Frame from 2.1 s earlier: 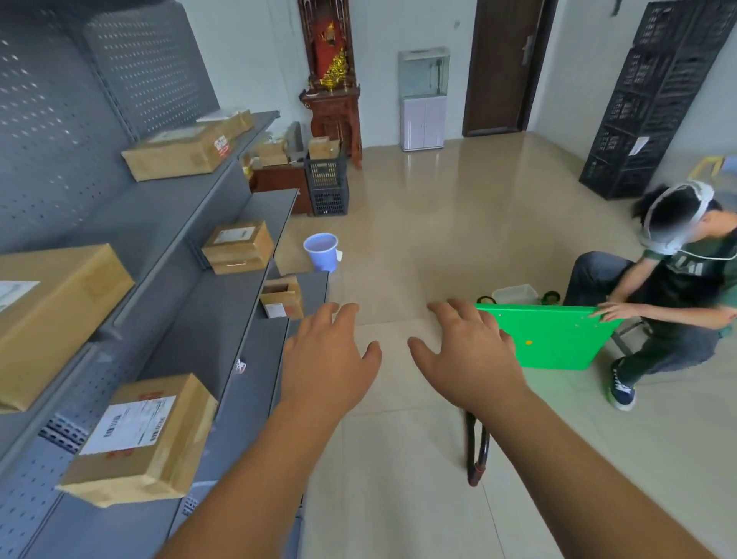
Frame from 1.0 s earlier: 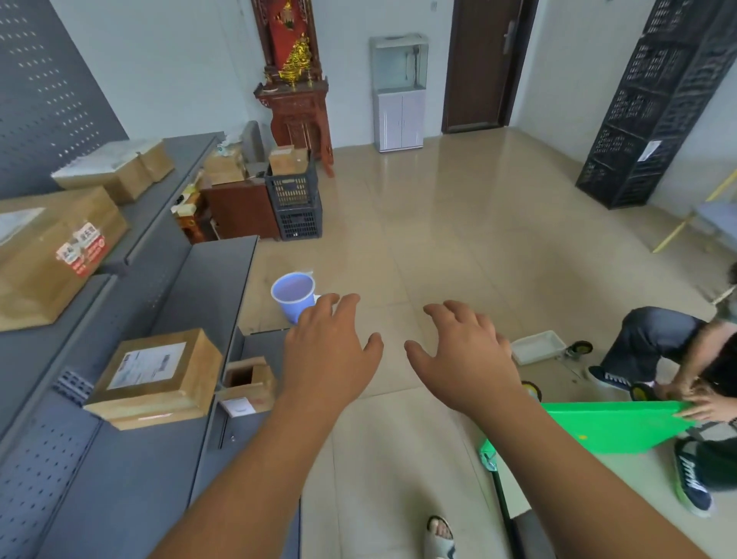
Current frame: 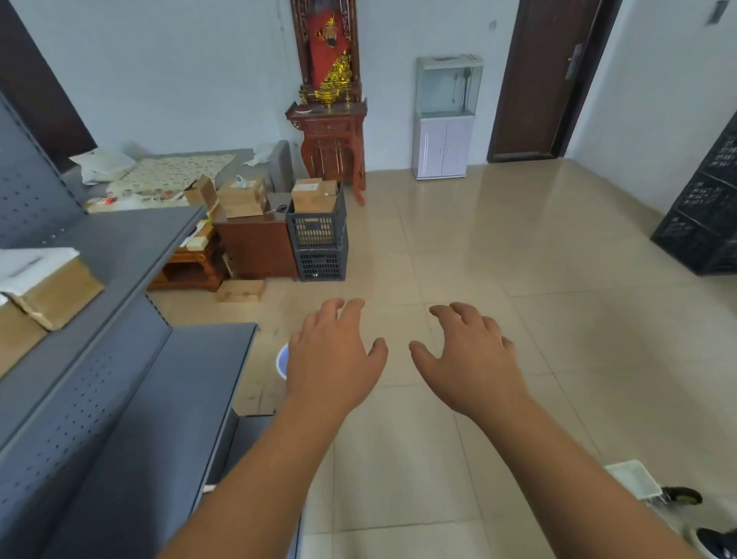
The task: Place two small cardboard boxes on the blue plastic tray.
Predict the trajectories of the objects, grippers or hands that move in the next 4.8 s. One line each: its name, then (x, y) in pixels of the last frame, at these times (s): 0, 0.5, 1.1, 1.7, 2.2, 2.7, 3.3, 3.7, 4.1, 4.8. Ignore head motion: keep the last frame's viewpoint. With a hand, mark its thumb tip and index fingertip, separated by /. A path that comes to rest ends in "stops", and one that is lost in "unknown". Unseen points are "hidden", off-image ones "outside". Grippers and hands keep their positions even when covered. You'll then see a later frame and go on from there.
small cardboard box with white label: (14, 332) (14, 332) (14, 332) (14, 332) outside outside outside outside outside hidden
small cardboard box with white label: (48, 286) (48, 286) (48, 286) (48, 286) (6, 282) (13, 280) (2, 264) outside outside hidden
left hand: (379, 334)/(358, 296) (307, 261)/(292, 242) (210, 240)/(179, 229) outside outside (2, 304)/outside outside outside outside unknown
right hand: (414, 340)/(433, 307) (334, 251)/(348, 231) (229, 230)/(226, 211) (45, 262)/(35, 239) (14, 265)/outside (29, 288)/(17, 267) (33, 254)/(2, 240) (7, 238)/outside outside unknown

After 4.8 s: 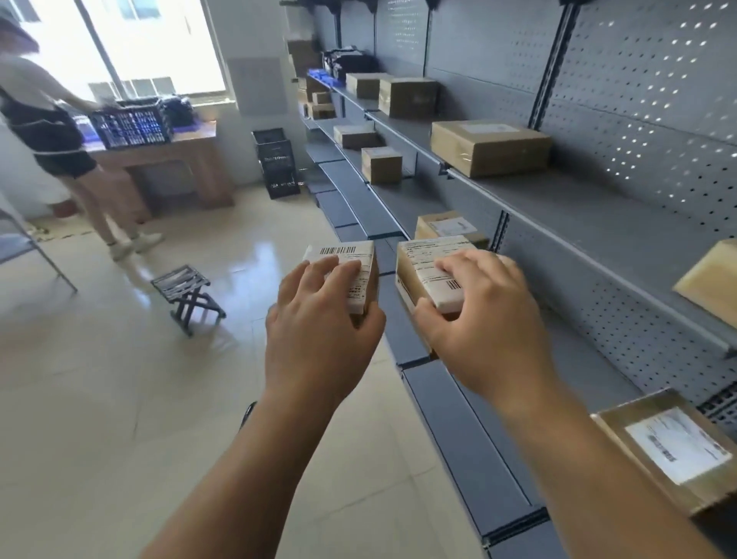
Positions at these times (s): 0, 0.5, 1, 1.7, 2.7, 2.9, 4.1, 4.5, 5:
small cardboard box with white label: (346, 274) (300, 210) (274, 189) (249, 144) (243, 105) (240, 97) (244, 81) (242, 75) (252, 64)
small cardboard box with white label: (435, 278) (366, 197) (322, 176) (283, 139) (266, 100) (265, 96) (260, 78) (257, 73) (266, 62)
left hand: (373, 302)/(356, 263) (328, 217)/(308, 196) (295, 190)/(280, 179) (261, 145)/(252, 136) (252, 105)/(246, 100) (247, 95)/(243, 92) (249, 81)/(246, 78) (247, 75)/(244, 72) (257, 64)/(254, 62)
right hand: (426, 296)/(441, 261) (363, 201)/(366, 184) (319, 178)/(321, 168) (277, 138)/(284, 136) (262, 99)/(267, 97) (260, 94)/(266, 93) (257, 77)/(260, 75) (253, 71)/(257, 71) (263, 61)/(267, 61)

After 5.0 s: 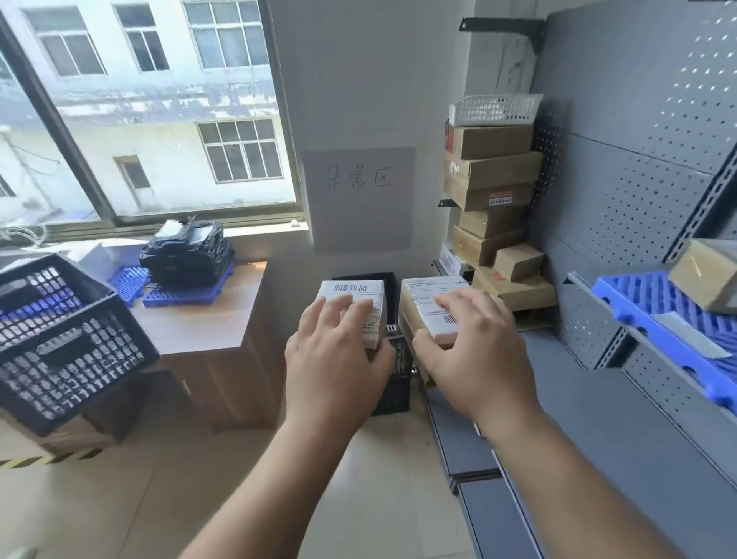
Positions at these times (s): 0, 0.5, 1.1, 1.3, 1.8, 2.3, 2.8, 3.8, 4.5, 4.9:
small cardboard box with white label: (354, 309) (413, 234) (541, 186) (606, 176) outside outside outside outside outside outside
small cardboard box with white label: (434, 312) (480, 243) (611, 204) (693, 204) outside outside outside outside outside outside
small taped cardboard box: (705, 274) (705, 274) (705, 274) (705, 274) (705, 274) (705, 274) (705, 274) (705, 274) (715, 290) (716, 278)
left hand: (384, 336)/(368, 306) (433, 256)/(425, 237) (546, 207)/(551, 187) (609, 198)/(617, 175) outside outside outside (714, 189)/outside (735, 225)/outside (736, 200)/outside
right hand: (426, 331)/(438, 302) (466, 245)/(483, 231) (579, 196)/(615, 184) (654, 196)/(700, 182) outside outside outside outside outside outside

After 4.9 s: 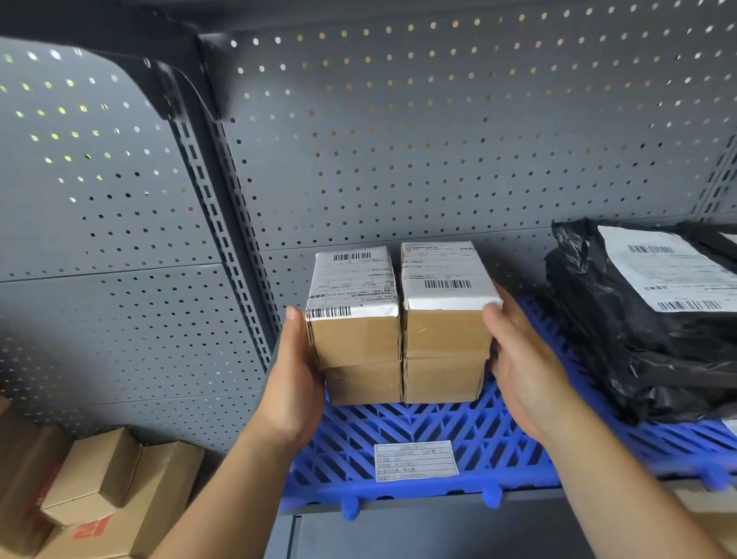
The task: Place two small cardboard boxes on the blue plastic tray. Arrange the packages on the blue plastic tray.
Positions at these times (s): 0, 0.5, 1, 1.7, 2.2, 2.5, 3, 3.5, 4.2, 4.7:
black plastic mailer package: (651, 288) (651, 288) (651, 288) (651, 288) (651, 288) (651, 288) (651, 288) (651, 288) (640, 296) (608, 295)
left hand: (303, 306)/(347, 294) (329, 306)/(341, 291) (334, 313)/(343, 294) (336, 326)/(311, 291) (338, 380)/(293, 352) (389, 439)/(360, 395) (573, 473)/(547, 425) (735, 358)/(699, 318) (595, 305)/(595, 278) (597, 296)/(592, 289)
right hand: (485, 305)/(466, 273) (473, 300)/(462, 270) (476, 304)/(460, 276) (492, 319)/(476, 278) (543, 370)/(519, 312) (584, 417)/(568, 350) outside outside outside outside

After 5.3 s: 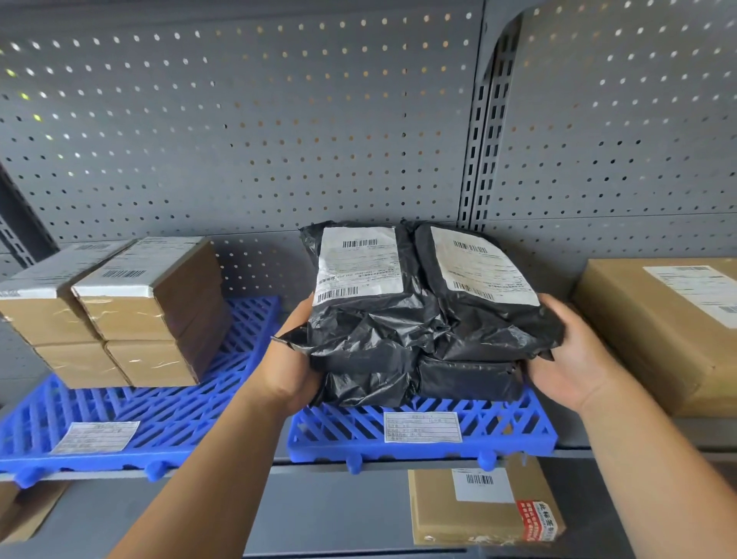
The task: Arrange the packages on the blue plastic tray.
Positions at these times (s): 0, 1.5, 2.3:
black plastic mailer package: (484, 288) (477, 289) (467, 291)
left hand: (330, 302)/(355, 296) (283, 313)/(325, 309) (286, 315)/(322, 315)
right hand: (523, 300)/(491, 293) (558, 299)/(526, 287) (526, 316)/(525, 292)

